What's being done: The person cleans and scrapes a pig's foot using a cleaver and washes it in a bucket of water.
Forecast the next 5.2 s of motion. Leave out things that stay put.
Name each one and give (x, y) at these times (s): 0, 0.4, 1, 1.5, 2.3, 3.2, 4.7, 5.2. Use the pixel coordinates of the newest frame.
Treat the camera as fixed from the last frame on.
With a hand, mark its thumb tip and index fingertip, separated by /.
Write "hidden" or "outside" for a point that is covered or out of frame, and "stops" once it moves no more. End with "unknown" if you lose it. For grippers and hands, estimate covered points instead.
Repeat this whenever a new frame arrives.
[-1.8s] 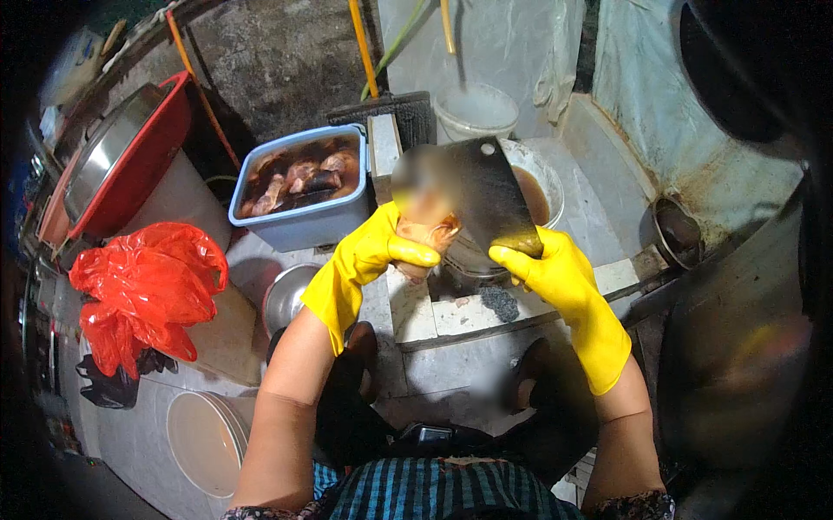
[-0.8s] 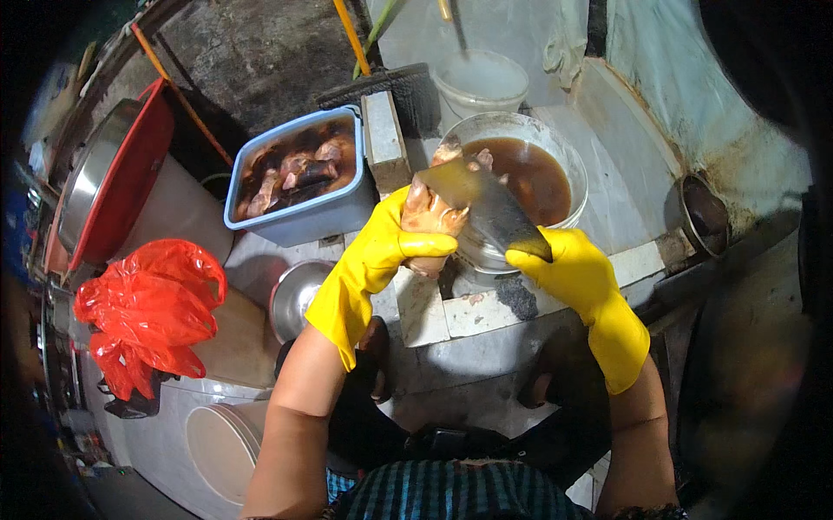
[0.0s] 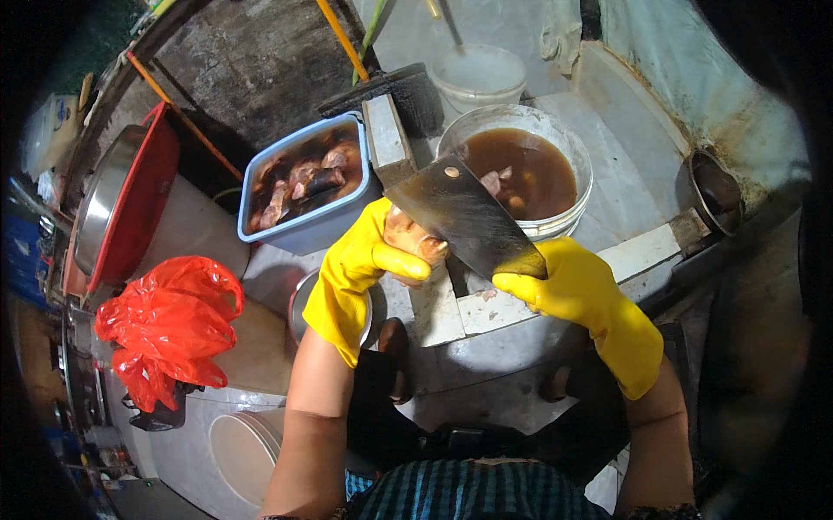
pig's foot: (419, 234) (484, 201) (437, 282) (435, 281) (407, 250) (446, 232) (434, 194) (447, 182)
steel cleaver with black handle: (465, 218) (454, 250) (462, 247) (457, 248) (451, 226) (439, 250) (568, 151) (552, 172)
left hand: (423, 273)/(441, 210) (416, 297)/(443, 230) (421, 301)/(447, 256) (413, 297)/(442, 252) (393, 289)/(416, 223) (412, 304)/(440, 245) (411, 208)/(450, 183) (483, 236)/(421, 158)
right hand: (504, 281)/(512, 276) (501, 311)/(516, 310) (511, 307)/(516, 299) (509, 304)/(516, 295) (501, 306)/(507, 297) (502, 311)/(508, 296) (548, 221)/(549, 232) (542, 222)/(526, 230)

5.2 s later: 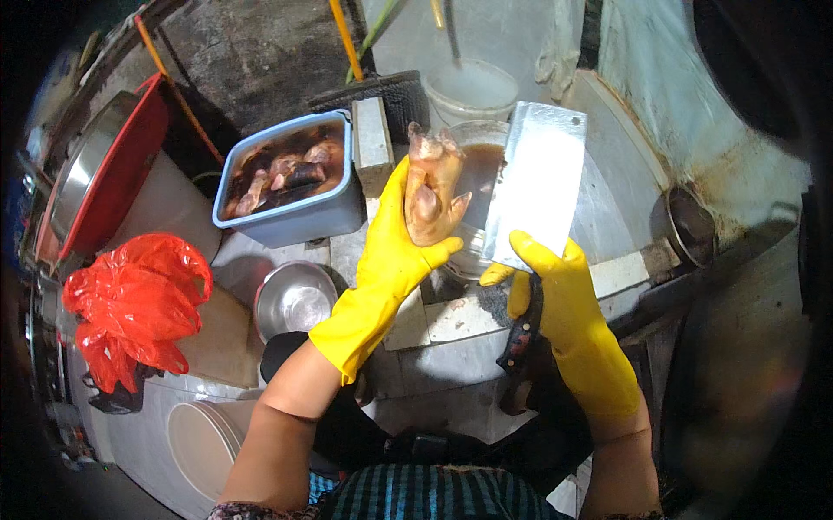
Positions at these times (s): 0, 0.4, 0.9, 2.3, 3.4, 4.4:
pig's foot: (432, 188) (471, 211) (465, 217) (446, 204) (407, 173) (415, 172)
steel cleaver with black handle: (536, 190) (527, 207) (539, 185) (549, 179) (483, 219) (491, 215)
left hand: (461, 245)/(409, 162) (466, 258)/(449, 179) (469, 269)/(447, 196) (467, 256)/(432, 190) (430, 224)/(394, 162) (419, 220)/(389, 151)
right hand: (522, 236)/(505, 242) (514, 242)/(499, 250) (524, 233)/(517, 234) (531, 234)/(524, 235) (510, 270)/(512, 263) (512, 270)/(514, 270)

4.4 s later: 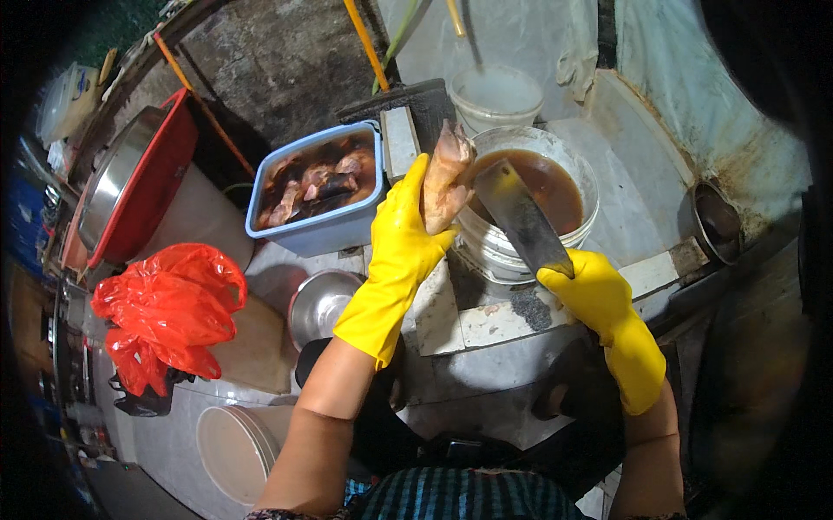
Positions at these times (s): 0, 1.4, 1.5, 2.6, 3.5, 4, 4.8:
pig's foot: (445, 179) (434, 177) (435, 176) (439, 181) (477, 211) (489, 231) (484, 234)
steel cleaver with black handle: (521, 218) (529, 179) (530, 181) (559, 195) (512, 162) (524, 149) (523, 186)
left hand: (451, 227)/(419, 160) (466, 232)/(419, 159) (465, 232)/(417, 159) (448, 226)/(417, 160) (491, 267)/(472, 197) (504, 280)/(492, 208) (492, 280)/(488, 220)
right hand: (543, 272)/(545, 272) (544, 226)/(536, 228) (544, 230)/(537, 234) (569, 233)/(568, 236) (542, 226)/(547, 223) (550, 222)/(551, 225) (545, 220)/(550, 206)

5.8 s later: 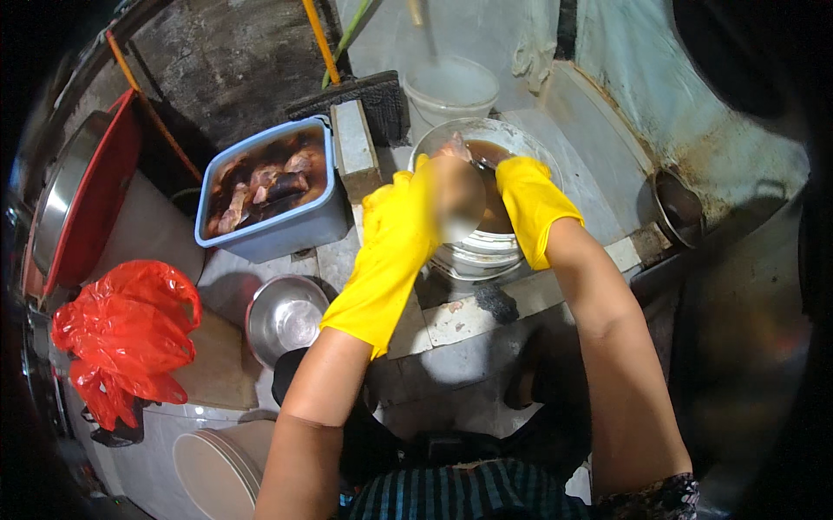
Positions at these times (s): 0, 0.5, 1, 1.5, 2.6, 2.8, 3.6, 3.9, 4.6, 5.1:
pig's foot: (452, 186) (428, 179) (487, 208) (431, 177) (434, 192) (436, 194) (425, 186) (418, 175) (397, 186) (450, 233)
steel cleaver with black handle: (484, 164) (484, 155) (527, 133) (521, 117) (493, 142) (481, 170) (480, 178) (484, 155) (486, 149) (487, 143)
left hand: (432, 226)/(420, 159) (442, 227)/(403, 164) (491, 221)/(479, 181) (467, 235)/(425, 163) (456, 246)/(416, 178) (457, 247)/(415, 180) (442, 216)/(413, 195) (433, 204)/(394, 181) (422, 216)/(404, 179) (446, 275)/(460, 222)
right hand: (503, 176)/(512, 171) (497, 193)/(497, 194) (507, 188)/(498, 185) (514, 183)/(511, 179) (504, 195)/(503, 194) (485, 213)/(479, 216) (493, 206)/(498, 197) (505, 194)/(513, 181) (513, 202)/(509, 198) (525, 210)/(523, 208)

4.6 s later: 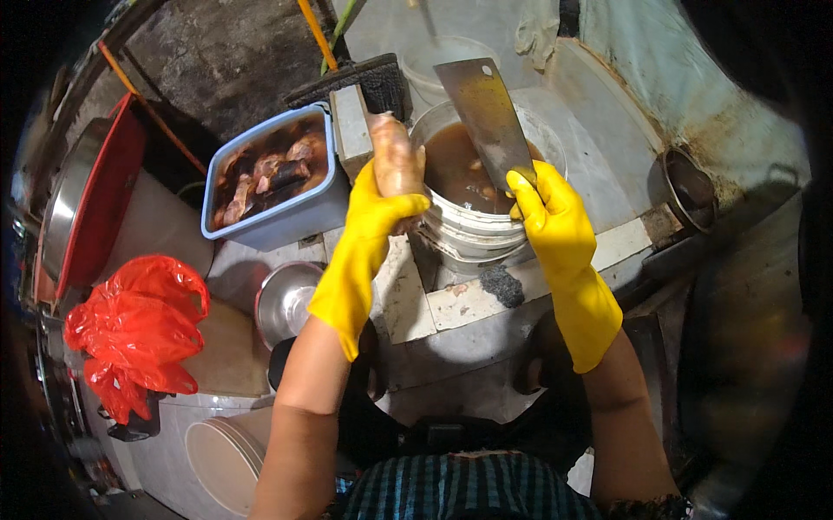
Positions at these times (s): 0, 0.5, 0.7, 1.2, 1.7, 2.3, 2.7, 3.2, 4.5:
pig's foot: (397, 166) (450, 214) (457, 224) (433, 240) (434, 230) (430, 223) (439, 228) (431, 228) (386, 159)
steel cleaver with black handle: (487, 126) (483, 119) (477, 123) (458, 151) (484, 151) (474, 146) (458, 137) (477, 141) (476, 122)
left hand: (422, 197)/(405, 159) (444, 259)/(462, 202) (457, 283)/(462, 193) (433, 288)/(452, 201) (441, 275)/(455, 188) (446, 264)/(452, 184) (442, 269)/(457, 184) (432, 276)/(452, 191) (395, 239)/(399, 147)
right hand: (517, 182)/(512, 177) (526, 190)/(525, 187) (525, 199)/(525, 194) (500, 217)/(482, 223) (523, 209)/(497, 206) (497, 203)/(477, 203) (497, 204)/(481, 200) (512, 199)/(486, 202) (504, 151)/(509, 139)

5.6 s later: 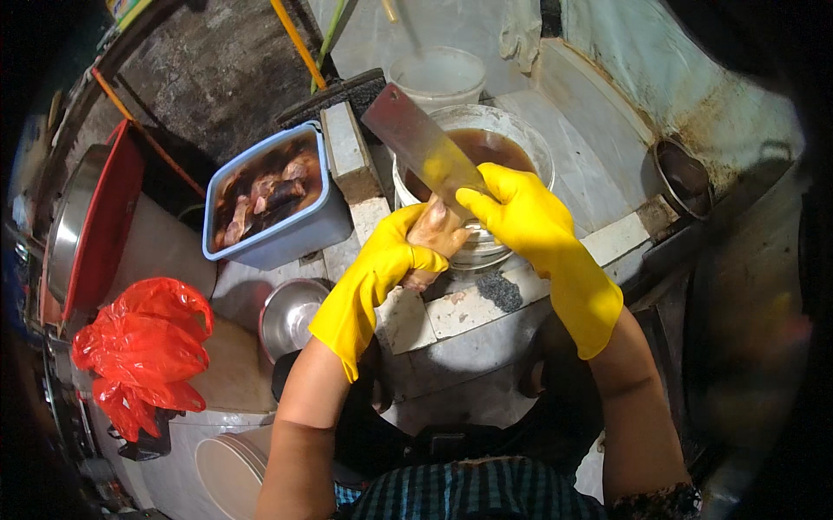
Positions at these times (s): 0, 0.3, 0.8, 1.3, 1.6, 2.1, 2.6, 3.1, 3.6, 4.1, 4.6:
pig's foot: (436, 234) (438, 222) (444, 215) (442, 212) (443, 216) (444, 219) (444, 217) (441, 212) (427, 227) (430, 224) (428, 231)
steel cleaver with black handle: (424, 148) (479, 119) (492, 132) (495, 136) (486, 140) (467, 146) (479, 154) (478, 150) (464, 137) (458, 132) (420, 185)
left hand: (444, 262)/(445, 216) (441, 261)/(442, 215) (448, 264)/(437, 202) (446, 264)/(438, 203) (450, 260)/(440, 203) (434, 261)/(433, 196) (438, 263)/(434, 198) (445, 262)/(434, 200) (438, 239)/(437, 208) (436, 238)/(438, 209) (428, 221)/(435, 207)
right hand: (468, 197)/(472, 195) (498, 169)/(495, 168) (499, 165)/(492, 171) (498, 164)/(492, 172) (496, 166)/(488, 169) (488, 186)/(482, 188) (490, 185)/(480, 189) (486, 184)/(481, 189) (482, 178)/(475, 177) (480, 180)/(485, 176) (482, 217)/(479, 196)

